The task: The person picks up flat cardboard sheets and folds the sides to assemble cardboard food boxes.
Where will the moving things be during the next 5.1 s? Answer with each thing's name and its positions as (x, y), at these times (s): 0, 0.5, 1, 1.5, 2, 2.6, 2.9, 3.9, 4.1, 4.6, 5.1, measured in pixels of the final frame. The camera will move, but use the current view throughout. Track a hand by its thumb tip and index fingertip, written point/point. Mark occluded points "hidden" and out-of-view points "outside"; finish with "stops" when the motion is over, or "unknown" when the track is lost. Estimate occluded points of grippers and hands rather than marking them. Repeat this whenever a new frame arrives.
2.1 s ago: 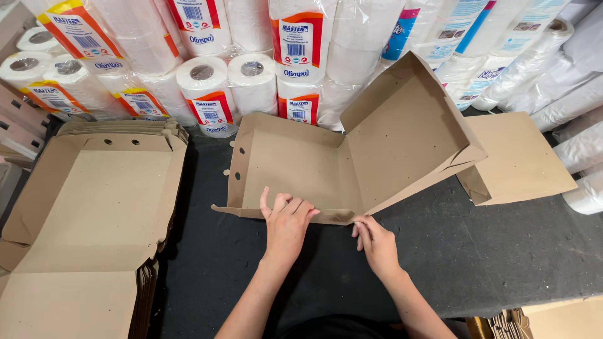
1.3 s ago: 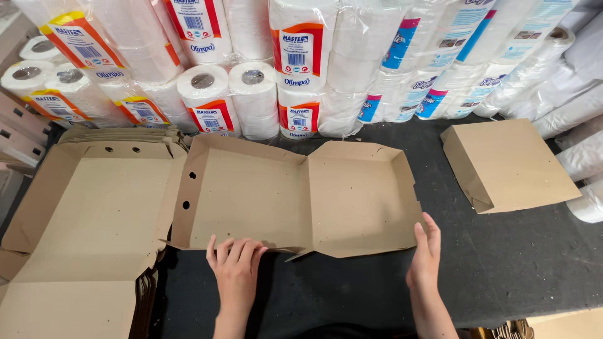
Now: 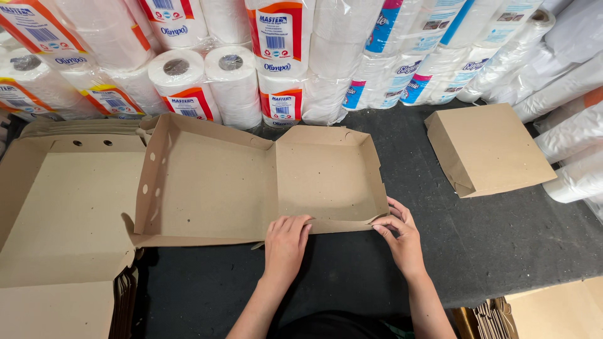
brown cardboard food box: (273, 185) (259, 182) (260, 179) (271, 176) (311, 153) (281, 145) (289, 177) (296, 185) (309, 187) (310, 188) (309, 192)
left hand: (311, 224)/(310, 220) (343, 228)/(343, 231) (340, 176)/(329, 174) (334, 130)/(314, 131) (292, 74)/(284, 63) (158, 232)/(194, 188) (231, 245)/(231, 228) (298, 232)/(307, 236) (286, 243)/(290, 251) (207, 249)/(212, 242) (176, 252)/(186, 254)
right hand: (377, 226)/(372, 226) (354, 235)/(352, 235) (383, 244)/(377, 235) (425, 247)/(415, 241) (370, 258)/(359, 261) (318, 271)/(318, 261) (344, 238)/(345, 241) (384, 226)/(390, 234) (402, 228)/(414, 235) (292, 259)/(283, 244) (290, 295)/(286, 289)

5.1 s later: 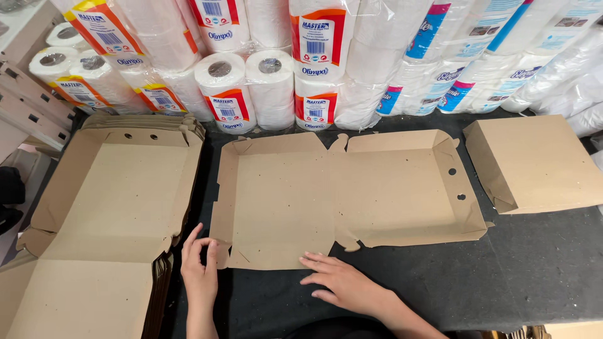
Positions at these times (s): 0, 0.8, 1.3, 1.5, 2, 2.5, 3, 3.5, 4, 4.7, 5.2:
brown cardboard food box: (337, 196) (316, 233) outside outside outside (63, 266) stops
brown cardboard food box: (535, 164) (535, 164) (535, 164) (535, 164) (535, 164) (535, 164) (535, 164) (535, 164) (564, 160) outside (460, 211)
left hand: (209, 243)/(217, 246) (175, 304)/(172, 272) outside outside outside outside (247, 267)/(245, 251) (503, 241)/(521, 241) (492, 196)/(513, 207) (541, 179)/(547, 188) (382, 215)/(374, 237)
right hand: (313, 296)/(309, 290) (452, 237)/(454, 230) (246, 211)/(244, 200) (187, 191)/(184, 182) (123, 327)/(107, 298) (155, 317)/(138, 302) (387, 269)/(375, 262) outside outside outside (499, 258)/(530, 231)

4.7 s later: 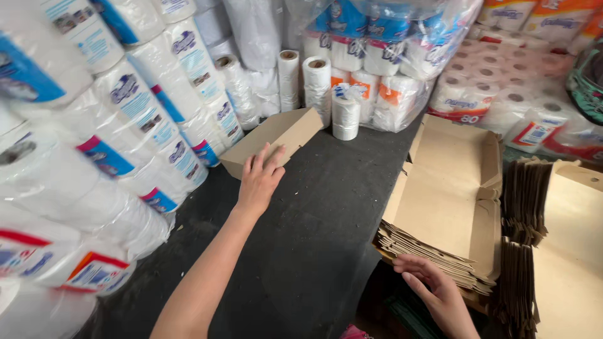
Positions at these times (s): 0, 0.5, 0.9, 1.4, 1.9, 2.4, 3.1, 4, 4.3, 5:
brown cardboard food box: (271, 143) (165, 296) outside (116, 333) (114, 331) (114, 330) (116, 330) (79, 335) outside (82, 335)
left hand: (272, 171)/(277, 174) outside outside outside/(105, 338) outside/(106, 328) (148, 338)/(108, 322) (156, 338)/(118, 331) outside outside outside
right hand: (407, 276)/(398, 258) (270, 261)/(260, 231) (169, 301)/(144, 277) (172, 280)/(158, 260) (172, 262)/(158, 256) (161, 258)/(145, 258) (137, 262)/(148, 259) (150, 292)/(144, 284) (160, 288)/(169, 289) (168, 259)/(179, 272)

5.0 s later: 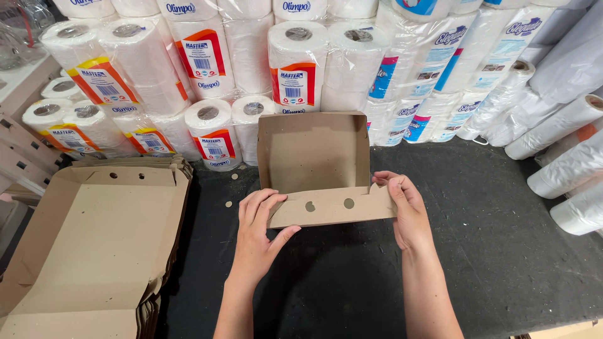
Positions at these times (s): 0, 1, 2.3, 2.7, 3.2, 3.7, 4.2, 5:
brown cardboard food box: (318, 175) (320, 177) (367, 197) (362, 199) (341, 208) (333, 208) stops
left hand: (299, 226)/(284, 198) (257, 199)/(257, 213) (336, 271)/(346, 250) (345, 271)/(352, 243) (329, 252)/(325, 256) (321, 252)/(317, 254) (310, 251)/(314, 255) (300, 257)/(296, 259)
right hand: (387, 180)/(383, 194) (432, 185)/(410, 202) (435, 203)/(431, 191) (415, 215)/(419, 203) (400, 229)/(402, 217) (338, 298)/(330, 283) (332, 264)/(325, 256) (367, 272)/(365, 247)

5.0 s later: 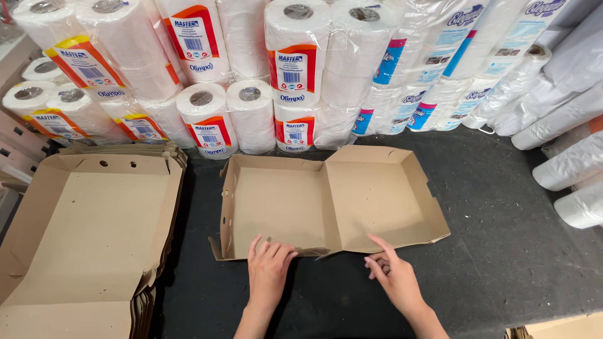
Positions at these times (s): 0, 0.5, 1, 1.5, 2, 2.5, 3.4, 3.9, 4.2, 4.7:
brown cardboard food box: (332, 203) (288, 212) (286, 215) (285, 216) (286, 214) (285, 214) (331, 188) (326, 152) (285, 181) (279, 205)
left hand: (297, 250)/(293, 252) (259, 263)/(257, 266) (338, 258)/(341, 248) (336, 253)/(338, 251) (336, 251)/(338, 251) (332, 181)/(331, 176) (339, 117)/(325, 103) (236, 137)/(231, 119) (179, 237)/(190, 201) (240, 283)/(227, 266)
right hand: (365, 266)/(364, 241) (346, 258)/(340, 258) (378, 256)/(378, 258) (381, 249)/(379, 251) (413, 244)/(404, 255) (407, 238)/(407, 219) (459, 263)/(460, 250) (350, 278)/(346, 253) (327, 283)/(319, 268) (341, 270)/(336, 269)

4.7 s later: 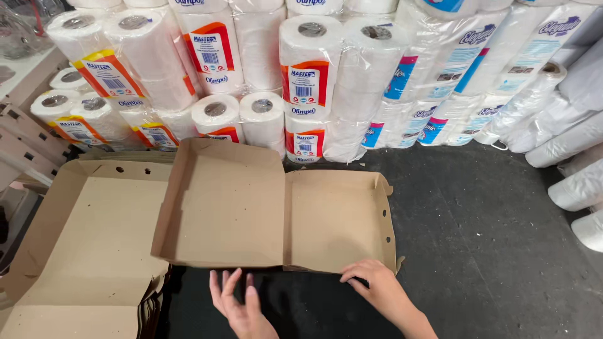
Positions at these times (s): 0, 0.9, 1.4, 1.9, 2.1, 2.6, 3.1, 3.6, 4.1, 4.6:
brown cardboard food box: (286, 215) (284, 215) (323, 228) (345, 226) (344, 227) (342, 229) (340, 235) (343, 233) (336, 240) (254, 275)
left hand: (245, 292)/(233, 274) (289, 263)/(293, 270) (308, 277)/(312, 279) (248, 281)/(250, 278) (248, 279)/(250, 275) (224, 280)/(230, 280) (218, 265)/(221, 251) (228, 255)/(230, 241) (212, 274)/(212, 253) outside
right hand: (347, 283)/(341, 282) (352, 272)/(355, 280) (419, 275)/(425, 284) (366, 279)/(358, 274) (331, 283)/(326, 292) (334, 287)/(326, 301) (400, 278)/(392, 268) (421, 288)/(416, 288) (425, 281)/(420, 273) (370, 273)/(363, 253)

